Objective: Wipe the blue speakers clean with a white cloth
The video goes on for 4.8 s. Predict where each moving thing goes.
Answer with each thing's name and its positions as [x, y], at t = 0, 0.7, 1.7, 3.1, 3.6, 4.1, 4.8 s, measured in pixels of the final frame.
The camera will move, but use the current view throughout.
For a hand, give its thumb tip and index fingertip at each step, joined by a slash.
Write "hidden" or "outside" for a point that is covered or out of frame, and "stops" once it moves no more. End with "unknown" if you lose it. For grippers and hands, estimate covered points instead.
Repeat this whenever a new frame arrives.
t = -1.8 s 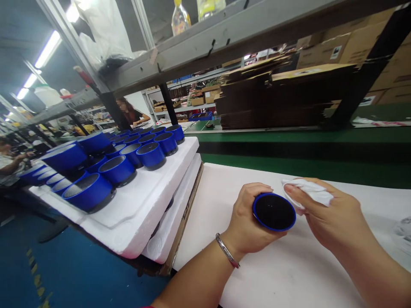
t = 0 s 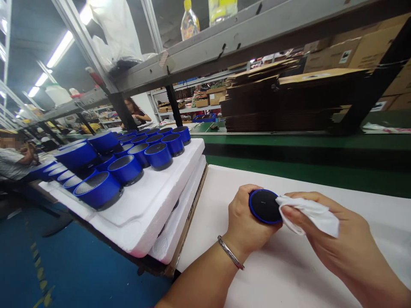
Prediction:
blue round speaker: [265, 207] [256, 200] [266, 206] [265, 207] [291, 225] [278, 216] [259, 201]
white cloth: [310, 215] [289, 206] hidden [300, 207] [313, 197] [308, 201] [285, 226]
left hand: [286, 219]/[261, 190] [271, 207]/[247, 188] [291, 215]/[257, 187] [276, 214]/[261, 192] [305, 253]/[284, 206] [299, 239]/[276, 196] [284, 221]/[255, 188]
right hand: [284, 205]/[288, 201] [265, 202]/[272, 206] unknown

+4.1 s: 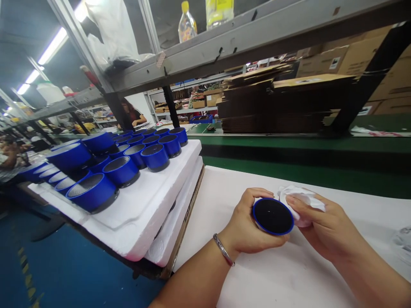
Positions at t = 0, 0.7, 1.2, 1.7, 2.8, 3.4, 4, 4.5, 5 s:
blue round speaker: [273, 216] [255, 203] [254, 201] [256, 203] [269, 214] [262, 201] [262, 196] [258, 199] [258, 200]
white cloth: [301, 202] [280, 227] [284, 215] [288, 203] [295, 201] [295, 208] [295, 216] [291, 205] [295, 209]
left hand: [292, 239]/[270, 198] [279, 221]/[251, 190] [280, 220]/[249, 189] [276, 221]/[250, 190] [287, 232]/[263, 195] [290, 224]/[261, 184] [258, 190]/[256, 181] [273, 204]/[258, 184] [263, 193]/[260, 185]
right hand: [282, 204]/[296, 205] [273, 216]/[271, 214] [268, 211]/[270, 209] [271, 202]/[274, 204] [274, 198]/[283, 197] unknown

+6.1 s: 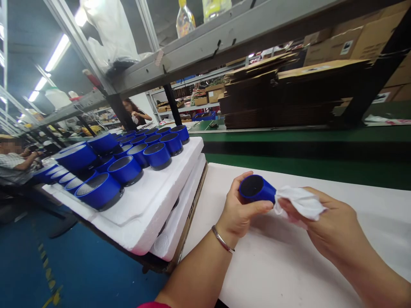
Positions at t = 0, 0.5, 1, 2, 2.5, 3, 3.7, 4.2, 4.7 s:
blue round speaker: [258, 191] [266, 201] [271, 206] hidden hidden [281, 216] [282, 216] [280, 214] [266, 203]
white cloth: [299, 204] [302, 200] [313, 200] [276, 211] [274, 208] [300, 193] [295, 194] [293, 195] [311, 210]
left hand: [276, 205]/[251, 175] [285, 211]/[265, 180] [282, 224]/[270, 189] [284, 229]/[273, 202] [283, 228]/[273, 203] [291, 234]/[285, 197] [295, 235]/[285, 196] [294, 234]/[282, 196] [284, 219]/[265, 188]
right hand: [279, 199]/[286, 198] [279, 199]/[284, 190] [289, 197]/[295, 191] [286, 210]/[272, 207] [279, 206]/[273, 206] [277, 192]/[285, 188] [275, 198]/[282, 192] [273, 198]/[280, 192] [289, 203]/[297, 205]

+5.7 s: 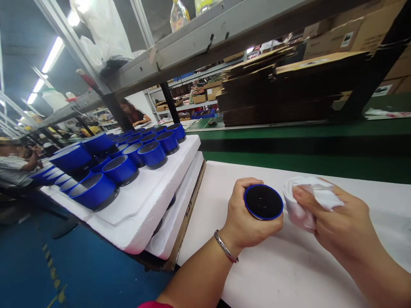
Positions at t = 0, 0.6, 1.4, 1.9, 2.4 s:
blue round speaker: [263, 203] [253, 184] [240, 153] stops
white cloth: [310, 200] [300, 201] hidden hidden [286, 215]
left hand: [285, 215]/[261, 184] [277, 195]/[252, 173] [323, 177]/[347, 163] unknown
right hand: [289, 191]/[297, 187] [285, 183]/[290, 182] unknown

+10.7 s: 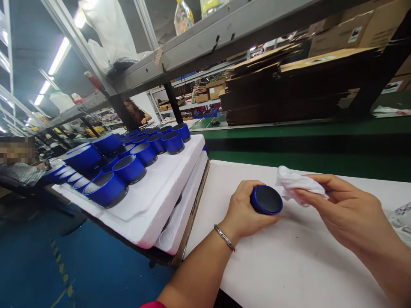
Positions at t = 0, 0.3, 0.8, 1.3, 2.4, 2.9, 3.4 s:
white cloth: [299, 186] [269, 198] [280, 192] [283, 212] [309, 204] [295, 208] [297, 204]
blue round speaker: [266, 200] [258, 200] [262, 199] [257, 199] [258, 195] stops
left hand: [284, 215]/[266, 187] [273, 214]/[262, 190] [271, 214]/[260, 190] [273, 215]/[260, 189] [289, 215]/[258, 188] [283, 218]/[256, 187] [278, 214]/[255, 187]
right hand: [291, 187]/[294, 180] [278, 201]/[269, 197] [275, 199]/[269, 198] [281, 210]/[279, 209] [300, 199]/[299, 198] [292, 205]/[286, 204] [289, 204]/[286, 206]

